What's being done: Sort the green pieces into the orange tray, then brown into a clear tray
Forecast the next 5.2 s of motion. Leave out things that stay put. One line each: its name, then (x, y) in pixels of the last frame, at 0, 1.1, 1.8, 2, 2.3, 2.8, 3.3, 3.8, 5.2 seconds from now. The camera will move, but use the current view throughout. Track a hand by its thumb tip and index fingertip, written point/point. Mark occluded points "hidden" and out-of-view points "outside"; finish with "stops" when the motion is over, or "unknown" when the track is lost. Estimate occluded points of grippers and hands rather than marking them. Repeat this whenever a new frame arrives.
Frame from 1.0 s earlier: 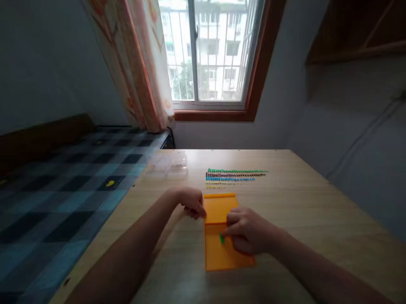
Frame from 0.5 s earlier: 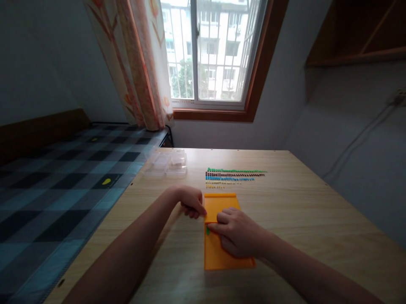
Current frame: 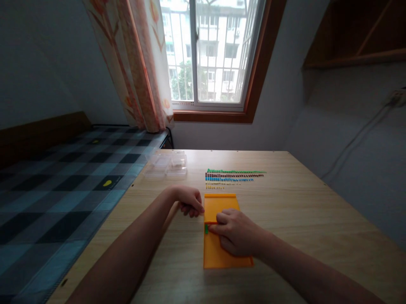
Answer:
small green piece: (209, 171) (209, 171) (205, 168) (206, 169) (206, 169) (219, 207) (217, 238) (216, 232) (210, 231)
left hand: (205, 216)/(194, 217) (202, 202)/(189, 212) (204, 203)/(191, 212) (204, 203)/(191, 212) (204, 203)/(191, 212) (206, 203)/(192, 211) stops
right hand: (220, 237)/(214, 235) (220, 171)/(218, 173) (205, 167)/(206, 163) (205, 167)/(207, 164) (205, 168)/(206, 164) (220, 208)/(218, 206) (221, 239)/(224, 240) (222, 239)/(224, 245) (217, 231)/(221, 238)

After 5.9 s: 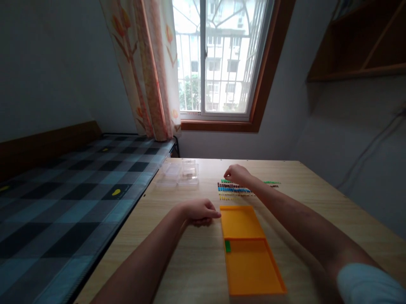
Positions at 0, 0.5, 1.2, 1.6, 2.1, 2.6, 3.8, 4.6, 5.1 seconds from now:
small green piece: (222, 181) (221, 180) (222, 178) (247, 240) (242, 253) (236, 247) (234, 244) stops
right hand: (224, 178)/(225, 176) (221, 179)/(221, 176) (221, 177)/(222, 176) (249, 238)/(247, 240) (245, 253)/(246, 256) (243, 252)/(236, 249) (242, 249)/(235, 248) (255, 220)/(246, 220) (236, 181)/(230, 179)

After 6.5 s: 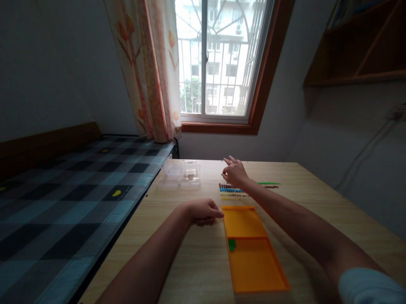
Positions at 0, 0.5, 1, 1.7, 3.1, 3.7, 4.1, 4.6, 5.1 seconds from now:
small green piece: (223, 174) (249, 259) (244, 261) (234, 251) stops
small green piece: hidden (229, 182) (229, 182) (229, 182) (229, 182) (229, 182) (227, 181) (225, 180) (242, 212)
right hand: (223, 174)/(223, 175) (255, 256)/(253, 266) (248, 263)/(253, 271) (244, 260)/(237, 262) (258, 205)/(252, 205) (233, 179)/(231, 179) (228, 181)/(227, 180) (225, 181)/(224, 181) (243, 213)/(241, 214)

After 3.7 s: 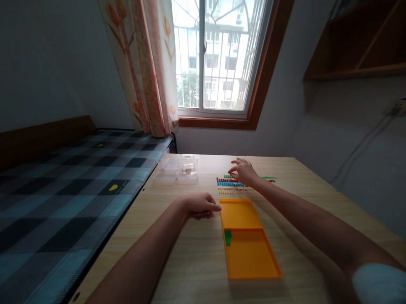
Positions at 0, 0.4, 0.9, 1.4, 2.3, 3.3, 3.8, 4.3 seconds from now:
small green piece: (225, 177) (225, 176) (222, 175) (238, 206) (238, 243) (233, 241) stops
right hand: (230, 174)/(229, 174) (225, 175)/(224, 175) (222, 176)/(222, 175) (239, 207)/(237, 207) (242, 244)/(244, 252) (240, 241)/(245, 250) (239, 240)/(244, 249) (245, 215)/(243, 220)

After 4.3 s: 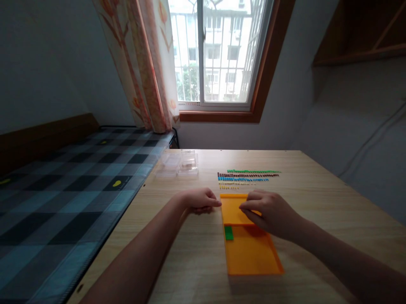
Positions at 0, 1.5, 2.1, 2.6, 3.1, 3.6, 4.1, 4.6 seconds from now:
small green piece: (228, 171) (228, 171) (246, 241) (246, 242) (237, 231) (234, 229) stops
right hand: (245, 211)/(243, 215) (230, 171)/(230, 172) (250, 238)/(246, 245) (250, 242)/(254, 249) (244, 237)/(245, 240) (244, 235)/(240, 238) (244, 234)/(246, 239) (243, 234)/(245, 239)

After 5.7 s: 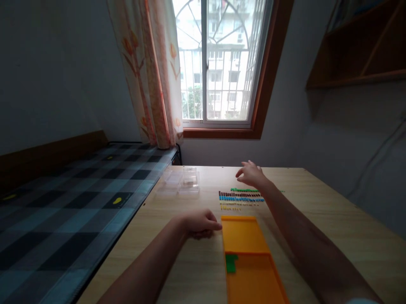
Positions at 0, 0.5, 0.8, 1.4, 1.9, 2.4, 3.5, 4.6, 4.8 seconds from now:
small green piece: (232, 189) (232, 188) (230, 187) (247, 168) (248, 268) (249, 269) (242, 258) stops
right hand: (238, 179)/(237, 178) (233, 189)/(231, 188) (231, 189)/(229, 188) (248, 171)/(245, 171) (253, 274)/(254, 283) (256, 273)/(263, 285) (249, 263)/(250, 272) (258, 197)/(255, 197) (247, 187)/(245, 187)

